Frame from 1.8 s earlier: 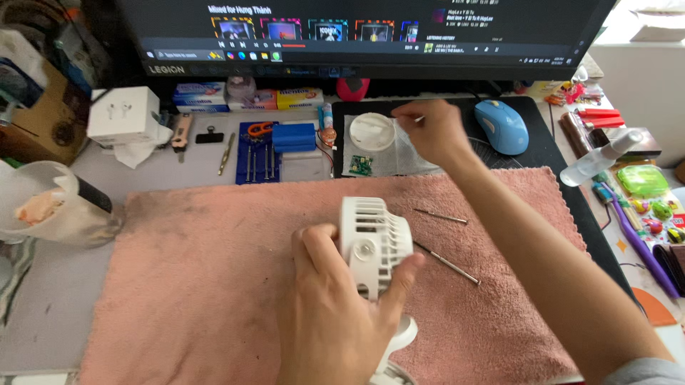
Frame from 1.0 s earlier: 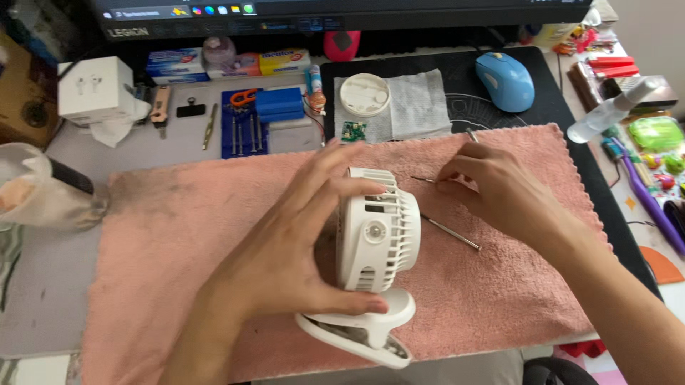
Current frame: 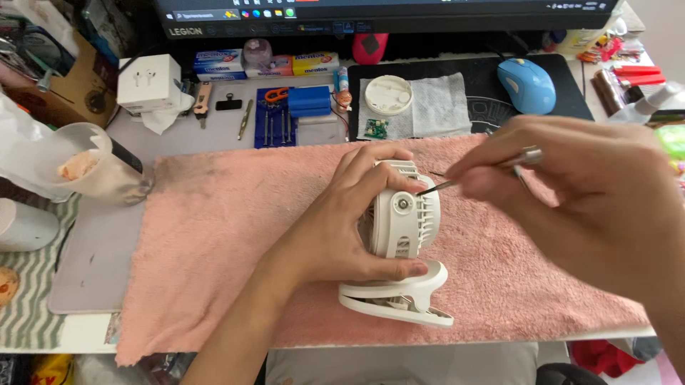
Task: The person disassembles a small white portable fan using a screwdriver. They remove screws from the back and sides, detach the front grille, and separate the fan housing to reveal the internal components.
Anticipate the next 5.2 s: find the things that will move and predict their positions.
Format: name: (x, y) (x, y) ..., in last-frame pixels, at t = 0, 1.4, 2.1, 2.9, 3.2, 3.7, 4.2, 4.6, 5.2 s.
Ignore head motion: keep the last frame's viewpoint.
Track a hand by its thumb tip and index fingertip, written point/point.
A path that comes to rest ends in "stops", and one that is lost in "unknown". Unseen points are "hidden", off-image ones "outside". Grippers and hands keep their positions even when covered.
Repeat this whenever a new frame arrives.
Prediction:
white clip-on fan: (405, 214) (417, 211) (427, 205) (400, 227) (367, 184) (362, 172) (382, 178) (385, 179) (400, 185)
larger silver precision screwdriver: (482, 171) (478, 175) (513, 170) (461, 235) (472, 200) (492, 215) stops
black-handled screwdriver: (520, 161) (520, 161) (520, 161) (520, 161) (520, 161) (522, 153) (519, 187) (525, 191) (538, 202)
small silver screw: (402, 203) (421, 196) (451, 190) hidden hidden (388, 168) (425, 178) (424, 186) (434, 197)
left hand: (423, 278)/(421, 200) (438, 273)/(440, 193) (451, 266)/(443, 151) (427, 285)/(446, 163) (394, 243)/(373, 129) (393, 218)/(355, 110) (415, 232)/(393, 104) (419, 231)/(395, 103) (434, 241)/(392, 106)
right hand: (462, 182)/(456, 181) (452, 184)/(456, 183) (485, 180)/(572, 192) (467, 259)/(481, 237) (475, 219)/(465, 209) (528, 167)/(519, 161) (508, 186)/(496, 191) (511, 187)/(490, 202) (511, 188)/(474, 240)

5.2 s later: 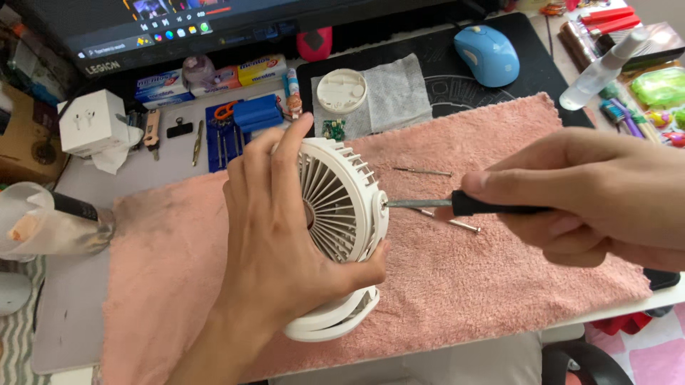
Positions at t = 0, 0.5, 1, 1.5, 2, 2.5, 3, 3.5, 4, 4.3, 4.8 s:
white clip-on fan: (334, 205) (341, 209) (351, 211) (351, 213) (355, 211) (358, 211) (353, 209) (347, 203) (322, 206) (287, 205) (94, 276)
black-handled screwdriver: (482, 203) (462, 216) (489, 228) (491, 225) (494, 221) (499, 219) (499, 209) (492, 197) (483, 183) (483, 183) (489, 186)
small silver screw: (385, 204) (390, 207) (398, 218) (400, 215) (406, 213) (408, 211) (403, 211) (397, 203) (379, 196) (338, 221) (289, 251)
left hand: (385, 256)/(306, 122) (384, 258)/(321, 127) (393, 272)/(334, 126) (394, 271)/(330, 123) (399, 267)/(341, 123) (400, 268)/(340, 123) (399, 277)/(334, 123) (396, 256)/(322, 119) (373, 254)/(289, 120) (343, 244)/(243, 130) (136, 348)/(56, 262)
right hand: (462, 184)/(434, 244) (481, 244)/(452, 196) (465, 210)/(484, 285) (481, 259)/(526, 239) (496, 253)/(474, 210) (480, 195)/(485, 279) (500, 241)/(460, 175) (489, 193)/(470, 175) (466, 210)/(447, 178) (472, 199)/(465, 181) (356, 245)/(347, 232)

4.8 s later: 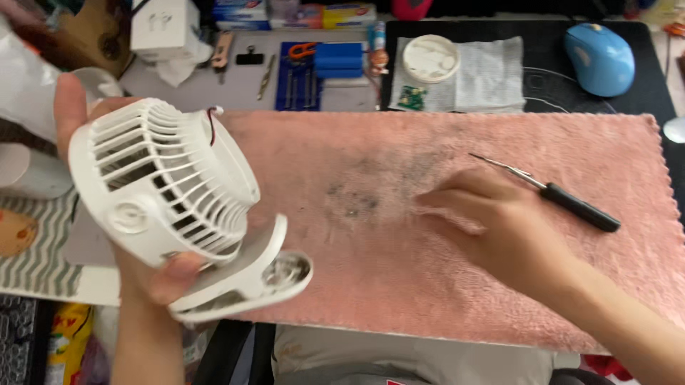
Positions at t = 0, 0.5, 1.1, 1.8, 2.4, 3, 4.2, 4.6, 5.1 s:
white clip-on fan: (169, 184) (162, 181) (163, 178) (300, 166) (351, 191) (316, 179) (278, 192) stops
left hand: (194, 265)/(137, 159) (233, 241)/(67, 122) (237, 232)/(64, 119) (381, 230)/(221, 99) (387, 222)/(348, 121) (338, 171)/(309, 105) (299, 224)/(275, 129) (301, 233)/(280, 142) (298, 237)/(273, 141)
right hand: (424, 223)/(418, 208) (354, 182)/(345, 182) (342, 111)/(340, 104) (337, 246)/(364, 155) (428, 206)/(426, 174) (420, 201)/(407, 178) (447, 56)/(440, 56) (353, 240)/(350, 188) (352, 248)/(357, 210)

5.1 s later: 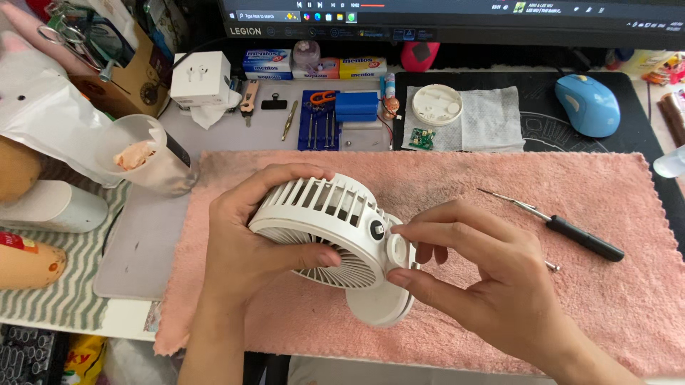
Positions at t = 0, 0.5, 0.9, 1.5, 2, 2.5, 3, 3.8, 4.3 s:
white clip-on fan: (323, 231) (315, 243) (315, 242) (314, 234) (306, 218) (331, 214) (342, 238) (377, 235) (407, 252)
small round white pivot cap: hidden hidden hidden hidden hidden hidden (367, 238) (379, 196) (415, 230)
left hand: (342, 268)/(319, 181) (334, 300)/(313, 200) (337, 287)/(313, 193) (333, 257)/(305, 176) (302, 197)/(288, 155) (281, 180)/(295, 151) (305, 324)/(293, 175) (375, 291)/(363, 185) (405, 287)/(420, 210)
right hand: (393, 278)/(397, 243) (384, 276)/(390, 238) (407, 262)/(390, 256) (399, 250)/(407, 220) (392, 240)/(386, 204) (401, 202)/(384, 168) (386, 253)/(364, 253) (534, 244)/(519, 237) (527, 243)/(526, 239)

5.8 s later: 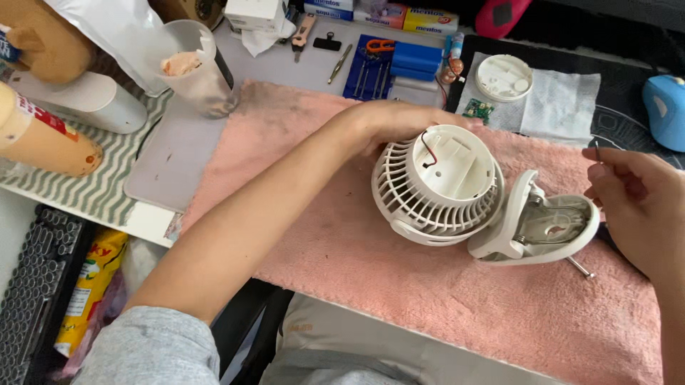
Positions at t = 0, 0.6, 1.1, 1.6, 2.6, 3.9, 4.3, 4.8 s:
white clip-on fan: (439, 186) (445, 195) (443, 196) (443, 196) (425, 215) (455, 206) (450, 209) (447, 207)
thin silver precision screwdriver: (596, 152) (551, 215) (503, 212) (504, 212) (458, 223) (525, 213) (520, 219) (525, 220)
small round white pivot cap: (401, 229) (464, 184) (453, 186) (452, 189) (424, 220) (465, 191) (459, 194) (455, 195)
left hand: (480, 129)/(484, 143) (461, 221)/(467, 174) (482, 221)/(475, 178) (480, 219)/(475, 179) (455, 262)/(449, 207) (495, 220)/(487, 194) (489, 225)/(482, 193) (484, 226)/(481, 188)
right hand: (597, 175)/(584, 160) (565, 222)/(559, 212) (489, 216)/(488, 209) (489, 214)/(487, 209) (472, 235)/(464, 226) (508, 215)/(503, 213) (497, 222)/(497, 221) (496, 221)/(489, 222)

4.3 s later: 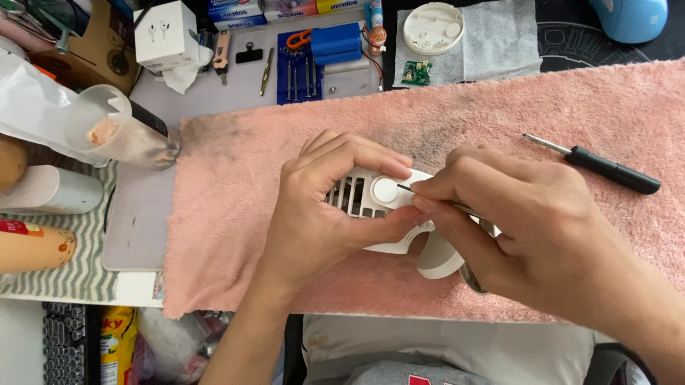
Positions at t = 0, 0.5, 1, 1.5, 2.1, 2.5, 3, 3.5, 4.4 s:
thin silver precision screwdriver: (445, 202) (454, 200) (450, 204) (456, 189) (460, 191) (458, 191) (456, 209) (449, 210) (451, 214)
left hand: (426, 212)/(405, 184) (423, 213)/(405, 176) (421, 221)/(405, 175) (407, 210)/(396, 187) (409, 213)/(402, 183) (409, 213)/(406, 187) (407, 216)/(405, 188) (388, 209)/(404, 188) (385, 208)/(404, 186)
right hand: (424, 212)/(425, 209) (425, 210)/(421, 212) (414, 213)/(413, 210) (420, 197)/(412, 203) (425, 201)/(430, 208) (428, 196)/(421, 210) (424, 213)/(425, 228) (419, 213)/(424, 219) (418, 212)/(421, 215)

